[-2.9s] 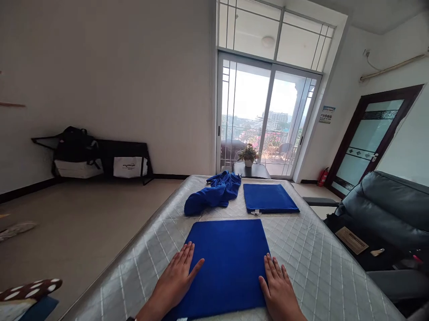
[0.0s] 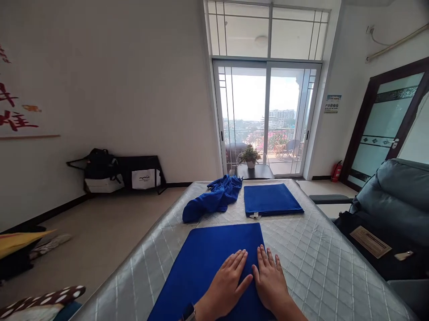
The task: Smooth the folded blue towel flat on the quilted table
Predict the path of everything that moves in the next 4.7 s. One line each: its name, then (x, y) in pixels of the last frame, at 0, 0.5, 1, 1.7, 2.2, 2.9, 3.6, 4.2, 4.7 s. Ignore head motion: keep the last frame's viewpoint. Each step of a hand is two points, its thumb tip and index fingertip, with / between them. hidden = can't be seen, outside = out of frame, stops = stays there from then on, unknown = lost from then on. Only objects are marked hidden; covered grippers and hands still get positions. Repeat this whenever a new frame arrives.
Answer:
folded blue towel: (219, 267) (222, 270) (219, 268) (220, 261) (221, 261) (218, 250) (227, 263) (222, 266) (222, 271)
left hand: (250, 278)/(251, 254) (194, 259)/(187, 243) (192, 256)/(183, 242) (192, 256)/(185, 242) (190, 254)/(184, 241) (266, 228)/(262, 220) (206, 239)/(207, 229) (199, 238)/(192, 228) (200, 240)/(193, 229)

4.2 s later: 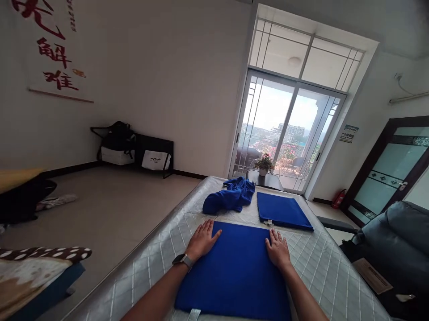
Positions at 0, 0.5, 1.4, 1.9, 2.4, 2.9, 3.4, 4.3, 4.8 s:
left hand: (221, 232)/(213, 222) (220, 234)/(213, 222) (273, 261)/(270, 245) (219, 251)/(215, 236) (214, 249)/(208, 233) (214, 249)/(208, 234) (268, 243)/(267, 236) (224, 230)/(218, 221) (224, 230)/(218, 220)
right hand: (268, 240)/(271, 230) (268, 257)/(273, 245) (272, 258)/(272, 245) (271, 257)/(273, 244) (269, 252)/(272, 240) (266, 241)/(270, 231) (269, 242)/(270, 231) stops

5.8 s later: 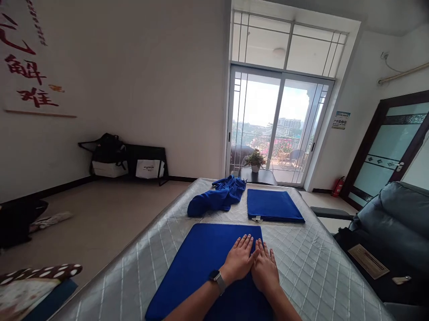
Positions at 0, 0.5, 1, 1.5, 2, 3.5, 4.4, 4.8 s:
left hand: (258, 255)/(258, 241) (198, 256)/(196, 240) (198, 256)/(193, 240) (194, 255)/(190, 238) (258, 273)/(257, 251) unknown
right hand: (254, 257)/(255, 242) (252, 256)/(256, 241) (252, 257)/(257, 242) (250, 267)/(258, 251) (256, 271)/(257, 252) (251, 290)/(259, 269) (251, 290)/(259, 268) (249, 282)/(257, 262)

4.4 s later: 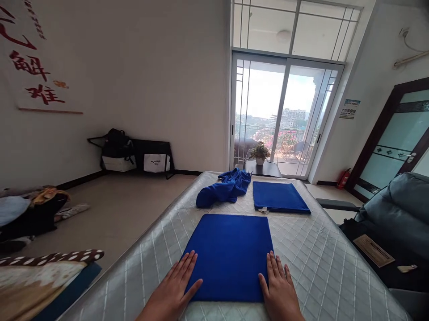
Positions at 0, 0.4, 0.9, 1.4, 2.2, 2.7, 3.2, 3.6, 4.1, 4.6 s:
left hand: (200, 283)/(199, 255) (197, 285)/(196, 257) (216, 267)/(214, 245) (259, 248)/(256, 233) (210, 239)/(203, 225) (210, 240)/(205, 226) (244, 238)/(242, 223) (260, 229)/(256, 220) (213, 224)/(207, 214) unknown
right hand: (260, 275)/(267, 256) (258, 268)/(265, 250) (260, 250)/(265, 236) (262, 250)/(265, 237) (261, 242)/(265, 230) (259, 228)/(263, 218) (260, 228)/(264, 218) (262, 230)/(264, 219) (260, 228)/(264, 218) (259, 234)/(264, 223)

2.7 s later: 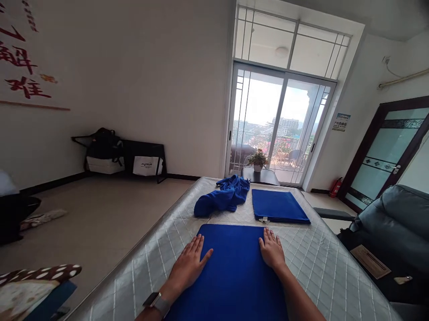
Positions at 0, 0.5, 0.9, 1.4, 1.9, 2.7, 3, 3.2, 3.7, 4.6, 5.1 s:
left hand: (210, 254)/(204, 238) (247, 252)/(244, 236) (263, 242)/(258, 231) (213, 236)/(206, 225) unknown
right hand: (261, 240)/(265, 229) (262, 240)/(266, 229) (264, 242)/(266, 230) (262, 240)/(266, 230) (262, 247)/(267, 235) (264, 256)/(265, 240) (263, 252)/(267, 239) (263, 252)/(267, 239) (261, 252)/(266, 239) (261, 238)/(265, 228) (264, 243)/(263, 230)

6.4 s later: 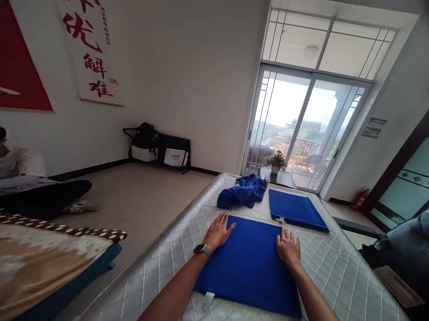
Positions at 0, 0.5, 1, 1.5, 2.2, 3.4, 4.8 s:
left hand: (235, 225)/(228, 215) (235, 226)/(228, 216) (275, 243)/(271, 230) (266, 252)/(262, 237) (230, 244)/(223, 229) (264, 269)/(263, 249) (223, 263)/(220, 242)
right hand: (279, 237)/(283, 229) (277, 254)/(282, 242) (280, 256)/(282, 242) (279, 254)/(283, 242) (278, 254)/(282, 241) (278, 280)/(283, 262) (276, 259)/(280, 246)

